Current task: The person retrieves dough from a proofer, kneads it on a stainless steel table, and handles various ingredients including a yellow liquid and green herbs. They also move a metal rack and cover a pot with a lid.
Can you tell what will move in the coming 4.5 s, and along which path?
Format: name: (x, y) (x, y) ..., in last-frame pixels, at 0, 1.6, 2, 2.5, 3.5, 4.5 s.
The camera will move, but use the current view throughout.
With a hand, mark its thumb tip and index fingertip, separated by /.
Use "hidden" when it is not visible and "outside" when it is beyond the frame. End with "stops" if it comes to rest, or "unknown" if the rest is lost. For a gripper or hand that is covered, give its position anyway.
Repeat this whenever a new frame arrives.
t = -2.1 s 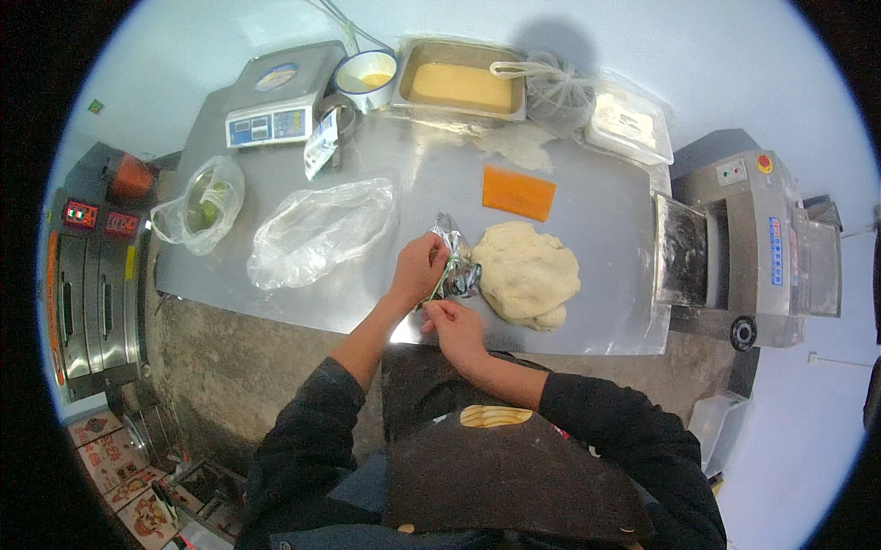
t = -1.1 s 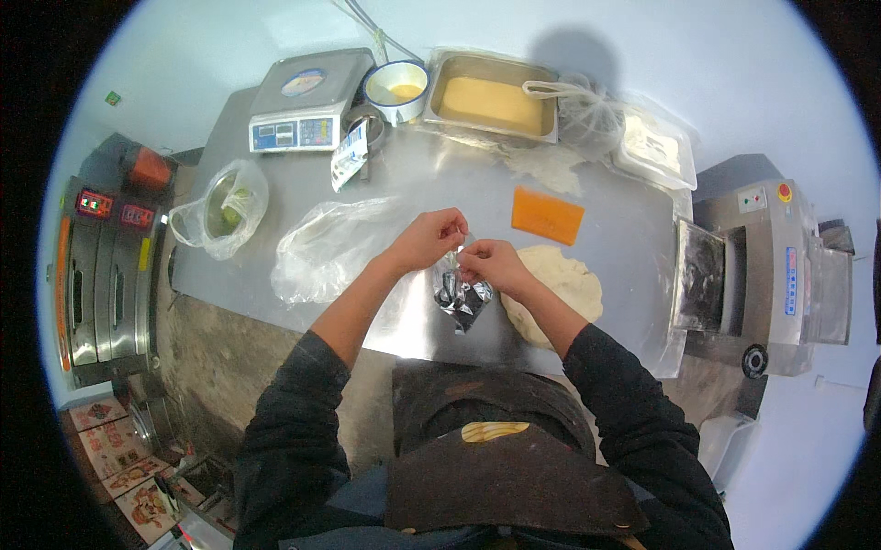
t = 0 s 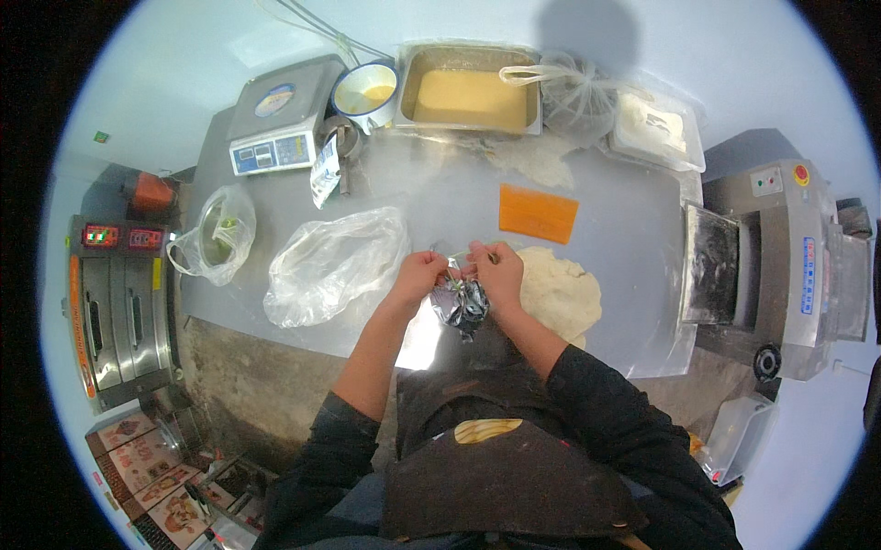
silver foil bag: (461, 300) (460, 308) (462, 310) (464, 304) (458, 313) (467, 324)
thin green tie string: (460, 278) (454, 277) (450, 280) (458, 292) (454, 306) hidden
left hand: (446, 260)/(450, 268) (451, 271)/(452, 272) (450, 274)/(453, 280) (446, 283)/(449, 279) (427, 297)/(441, 311) (461, 276)/(458, 293)
right hand: (473, 246)/(475, 252) (464, 280)/(472, 286) (459, 285)/(465, 283) (466, 260)/(463, 258) (475, 259)/(478, 267) (441, 268)/(440, 264)

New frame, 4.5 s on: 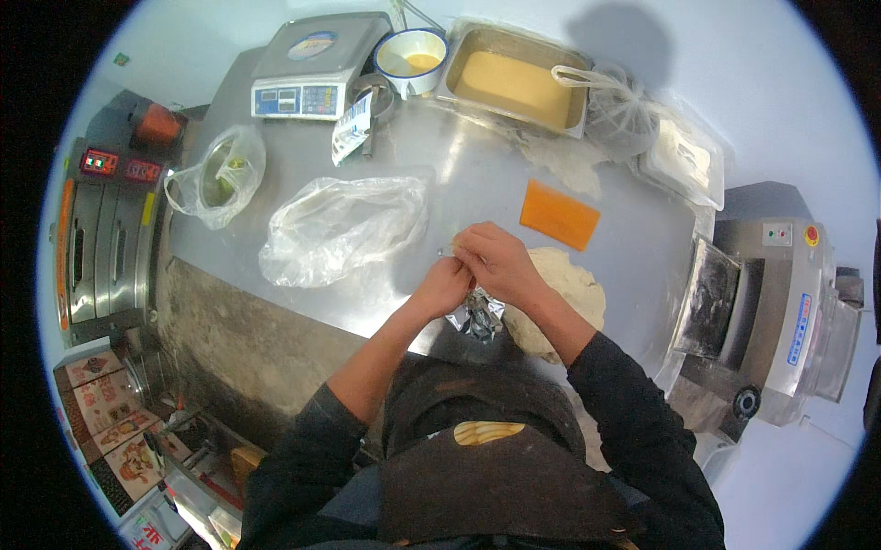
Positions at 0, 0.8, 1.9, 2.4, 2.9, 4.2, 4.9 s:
silver foil bag: (476, 312) (479, 311) (473, 315) (482, 316) (481, 314) (386, 443) (322, 450)
thin green tie string: hidden (470, 249) (472, 286) (481, 298) (479, 303) (386, 423) hidden
stainless steel fridge door: hidden hidden hidden hidden hidden (451, 392) (405, 423)
left hand: (477, 262)/(468, 279) (463, 263)/(475, 275) (461, 286)/(467, 276) (462, 309)/(457, 307) (459, 316)/(446, 318) (366, 452)/(382, 439) (308, 453)/(323, 441)
right hand: (465, 250)/(464, 246) (478, 262)/(485, 263) (479, 274)/(482, 282) (509, 269)/(504, 277) (511, 275)/(508, 279) (377, 338)/(361, 325) (349, 453)/(346, 435)

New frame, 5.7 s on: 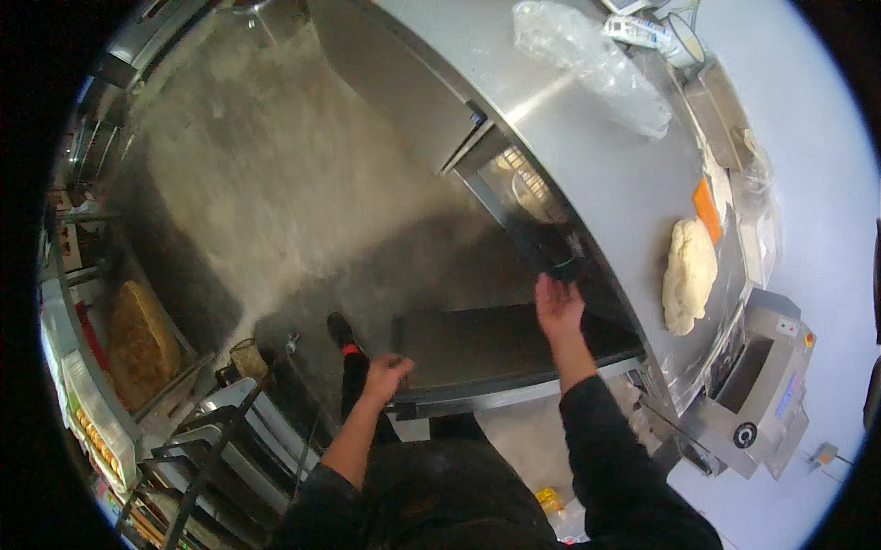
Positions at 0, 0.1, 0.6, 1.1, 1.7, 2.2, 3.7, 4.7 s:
empty clear plastic bag: (589, 66) (589, 66) (589, 66) (589, 66) (556, 81) (712, 227) (752, 461) (734, 474)
stainless steel fridge door: (509, 357) (497, 352) (553, 248) stops
left hand: (401, 359)/(397, 358) (371, 339)/(376, 342) (377, 259)/(374, 255) (327, 293)/(329, 300) (545, 81)/(526, 90) (596, 113)/(593, 102) (606, 454)/(599, 453) (555, 494)/(549, 492)
right hand: (570, 278)/(553, 273) (554, 290)/(537, 285) (569, 373)/(549, 362) (589, 298)/(570, 300) (557, 105)/(557, 91) (718, 333)/(722, 324) (749, 445)/(748, 442) (741, 449)/(742, 448)

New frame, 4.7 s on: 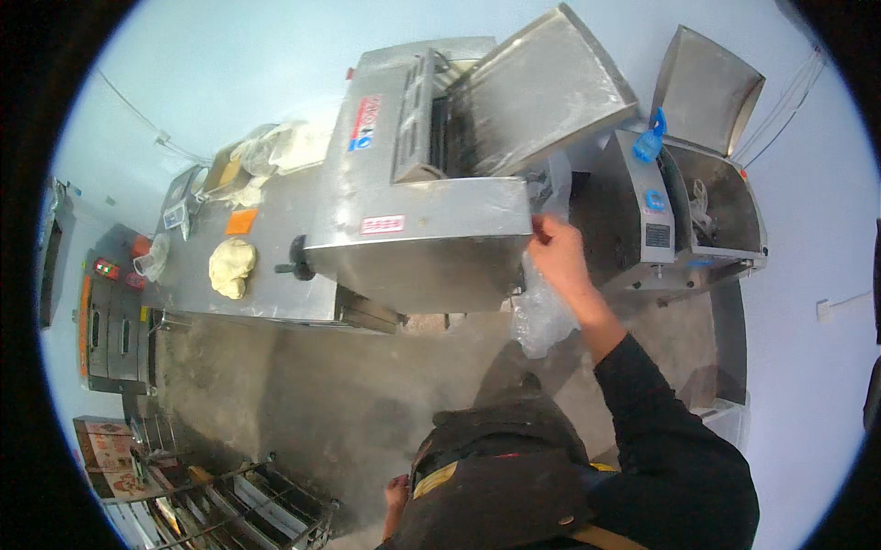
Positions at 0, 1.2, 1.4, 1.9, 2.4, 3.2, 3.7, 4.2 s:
large lump of dough: hidden (174, 517) hidden hidden hidden (176, 511) (169, 515) (144, 490)
left hand: (405, 476)/(408, 477) (290, 481)/(294, 480) (268, 470)/(273, 468) (225, 484)/(228, 481) (194, 429)/(197, 428) (208, 525)/(216, 528) (187, 512)/(192, 515) (154, 479)/(162, 484)
right hand: (531, 233)/(534, 231) (180, 368)/(179, 368) (148, 414)/(147, 416) (187, 506)/(189, 519) (192, 515)/(199, 526) (183, 517)/(188, 525) (185, 529)/(192, 534) (162, 499)/(166, 494)

